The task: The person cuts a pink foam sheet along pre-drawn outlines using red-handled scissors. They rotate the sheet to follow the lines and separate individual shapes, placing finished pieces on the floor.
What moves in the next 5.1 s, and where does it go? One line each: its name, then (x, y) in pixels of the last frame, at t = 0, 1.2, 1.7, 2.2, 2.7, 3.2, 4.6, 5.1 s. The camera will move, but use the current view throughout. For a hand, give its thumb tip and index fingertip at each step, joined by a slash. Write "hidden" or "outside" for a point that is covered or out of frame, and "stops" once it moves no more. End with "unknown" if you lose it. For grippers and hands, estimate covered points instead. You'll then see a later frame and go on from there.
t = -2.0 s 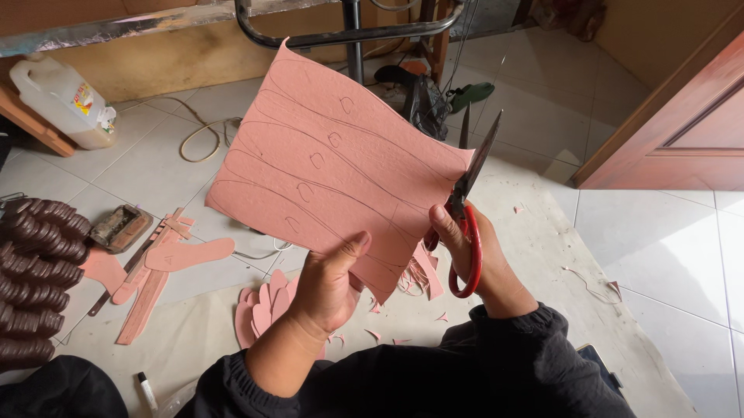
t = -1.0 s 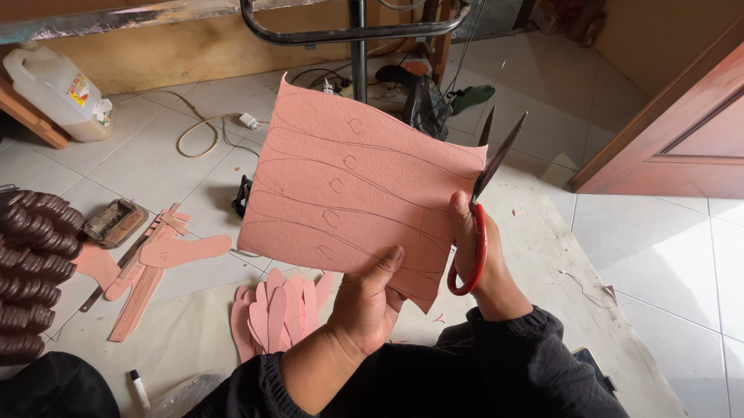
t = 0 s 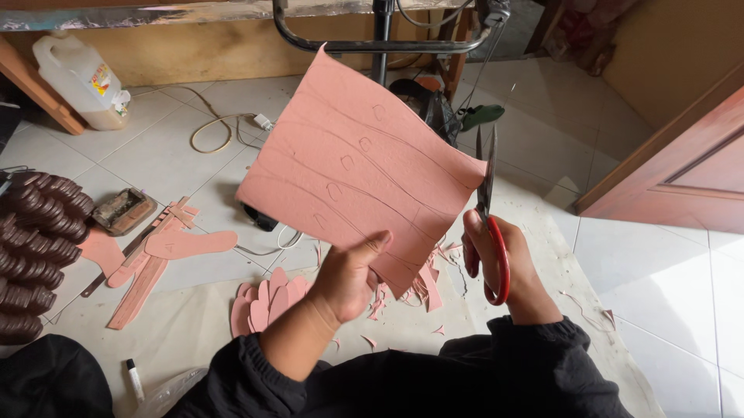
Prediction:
pink foam sheet with drawn outlines: (360, 172) (349, 157) (360, 165) (359, 165) (360, 167) (367, 171) (367, 185) (370, 192)
red-handled scissors: (484, 216) (480, 231) (482, 236) (486, 240) (487, 243) (484, 248) (472, 249) (471, 247)
left hand: (385, 233)/(398, 229) (359, 224)/(367, 205) (366, 233)/(375, 209) (365, 232)/(373, 206) (365, 234)/(375, 206) (369, 241)/(378, 210) (361, 239)/(372, 214) (362, 242)/(371, 219)
right hand: (470, 210)/(471, 249) (460, 233)/(470, 263) (468, 241)/(468, 259) (472, 243)/(479, 269) (469, 249)/(481, 276) (473, 254)/(477, 275) (460, 254)/(476, 284) (464, 268)/(469, 282)

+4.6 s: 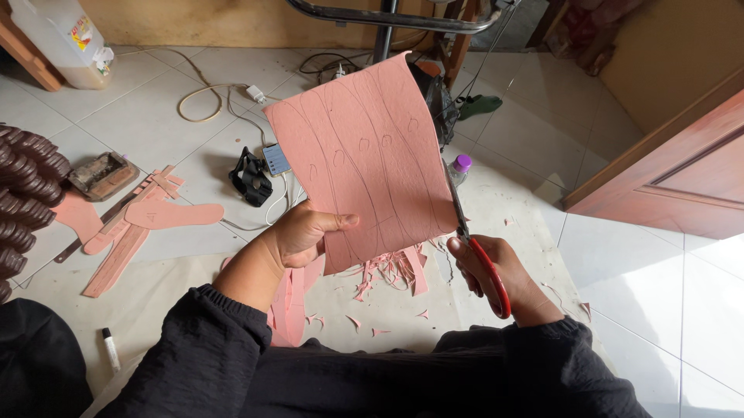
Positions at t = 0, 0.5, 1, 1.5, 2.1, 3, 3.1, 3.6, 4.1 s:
pink foam sheet with drawn outlines: (363, 163) (365, 170) (367, 163) (391, 200) (384, 211) (382, 220) stops
red-handled scissors: (464, 235) (462, 233) (466, 232) (501, 213) (483, 222) (468, 224) (470, 225) (472, 221) (475, 219)
left hand: (354, 218)/(365, 193) (354, 220)/(364, 199) (359, 219)/(368, 197) (365, 239)/(379, 220) (353, 223)/(365, 203) (345, 230)/(362, 202) (347, 230)/(362, 202) (349, 231)/(362, 205) (355, 233)/(368, 210)
right hand: (452, 239)/(464, 269) (454, 253)/(457, 268) (458, 248)/(464, 268) (465, 229)/(457, 230) (462, 233)/(452, 241) (454, 234)/(451, 255) (456, 230)/(453, 255) (460, 219)/(461, 256) (460, 217)/(464, 257)

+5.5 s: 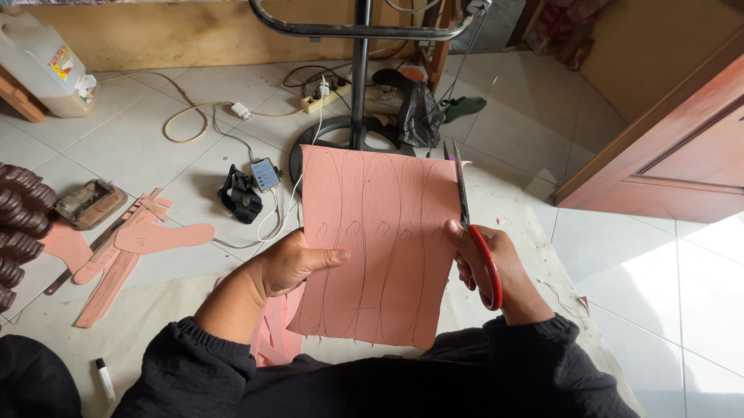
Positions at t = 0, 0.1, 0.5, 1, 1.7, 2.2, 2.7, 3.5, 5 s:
pink foam sheet with drawn outlines: (379, 244) (378, 244) (374, 252) (373, 252) (360, 254) (358, 274) (357, 271) (360, 246) (324, 129)
red-handled scissors: (466, 223) (466, 223) (463, 224) (464, 224) (463, 231) (458, 238) (458, 238) (439, 230) (429, 233)
left hand: (345, 255)/(360, 232) (345, 254)/(361, 230) (341, 260)/(358, 237) (341, 261)/(358, 237) (324, 262)/(341, 237) (324, 272)/(344, 247) (322, 270)/(343, 249) (332, 230)/(312, 176) (333, 191)/(343, 185)
right hand: (450, 220)/(464, 258) (449, 219)/(464, 259) (451, 223)/(461, 261) (448, 222)/(464, 260) (447, 235)/(466, 271) (449, 246)/(458, 278) (451, 246)/(464, 278) (427, 248)/(428, 252) (454, 230)/(401, 270)

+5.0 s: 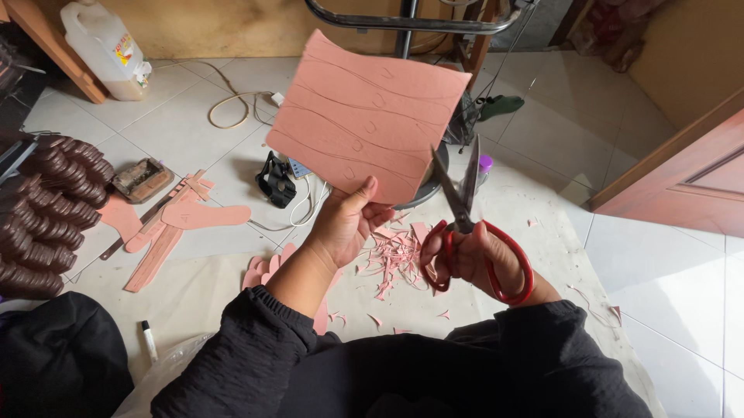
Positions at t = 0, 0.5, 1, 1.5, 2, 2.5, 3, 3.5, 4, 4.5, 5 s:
pink foam sheet with drawn outlines: (366, 118) (356, 105) (385, 107) (378, 111) (377, 108) (395, 107) (405, 102) (424, 113) (436, 121) (435, 120) (448, 130)
red-handled scissors: (464, 223) (445, 231) (451, 229) (455, 225) (456, 229) (455, 234) (457, 240) (459, 244) (461, 244) (459, 244) (455, 250)
left hand: (370, 178)/(380, 174) (374, 175)/(378, 166) (400, 185)/(417, 179) (406, 193)/(409, 177) (402, 191)/(407, 178) (400, 188)/(401, 179) (402, 192)/(404, 184) (412, 196)/(417, 192) (416, 199)/(420, 195) (414, 199)/(417, 195) (419, 209)/(422, 204)
right hand: (489, 221)/(432, 257) (425, 241)/(432, 256) (430, 242)/(427, 238) (441, 228)/(425, 245) (440, 234)/(441, 258) (439, 240)/(447, 265) (439, 248)/(456, 274) (443, 250)/(451, 270) (445, 248)/(459, 278) (442, 251)/(459, 281) (437, 260)/(458, 289)

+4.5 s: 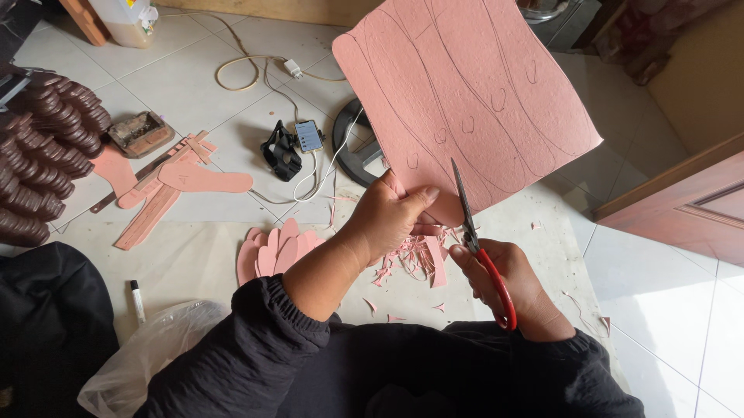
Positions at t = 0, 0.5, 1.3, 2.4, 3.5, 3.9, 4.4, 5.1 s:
pink foam sheet with drawn outlines: (465, 107) (477, 120) (465, 117) (481, 137) (472, 132) (476, 129) (480, 129) (482, 144)
red-handled scissors: (471, 239) (466, 245) (465, 239) (442, 242) (460, 243) (459, 243) (461, 244) (446, 252)
left hand: (432, 188)/(434, 184) (435, 198)/(438, 194) (429, 193)/(432, 188) (415, 193)/(413, 181) (430, 199)/(432, 196) (431, 197)/(432, 194) (428, 198)/(428, 198) (422, 201)/(432, 191)
right hand: (453, 244)/(465, 276) (447, 253)/(463, 284) (449, 243)/(469, 282) (449, 235)/(432, 286) (447, 254)/(444, 280) (449, 254)/(451, 279) (451, 257)/(459, 282) (434, 261)/(429, 289)

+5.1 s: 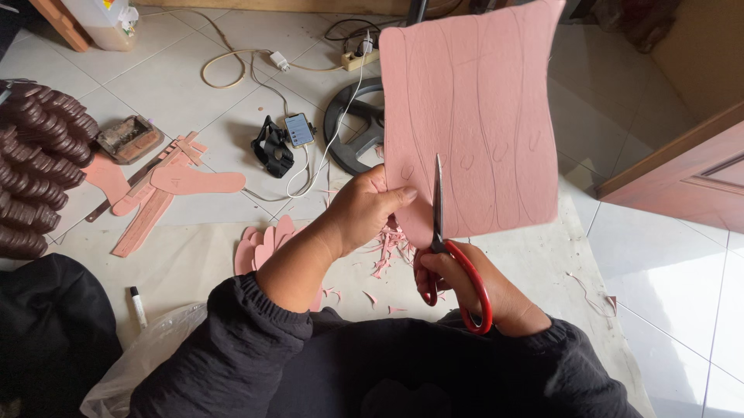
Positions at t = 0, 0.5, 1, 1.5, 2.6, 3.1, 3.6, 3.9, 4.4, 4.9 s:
pink foam sheet with drawn outlines: (471, 128) (445, 101) (456, 127) (461, 120) (470, 120) (468, 116) (461, 129) (459, 126) (460, 122) (443, 147)
red-handled scissors: (439, 243) (430, 246) (434, 239) (442, 238) (446, 240) (445, 236) (430, 247) (431, 242) (432, 241) (416, 250)
left hand: (412, 191)/(422, 181) (387, 168)/(386, 159) (400, 186)/(411, 179) (409, 189)/(420, 180) (409, 190)/(419, 187) (406, 185)/(417, 175) (397, 151)/(397, 160) (391, 148)/(392, 163) (388, 148)/(385, 166) (382, 152)/(369, 163)
right hand: (427, 253)/(424, 281) (421, 259)/(415, 285) (428, 248)/(421, 278) (436, 248)/(431, 278) (439, 260)/(439, 276) (439, 257)/(437, 270) (419, 264)/(428, 287) (421, 259)/(434, 284) (423, 260)/(432, 282) (412, 267)/(404, 293)

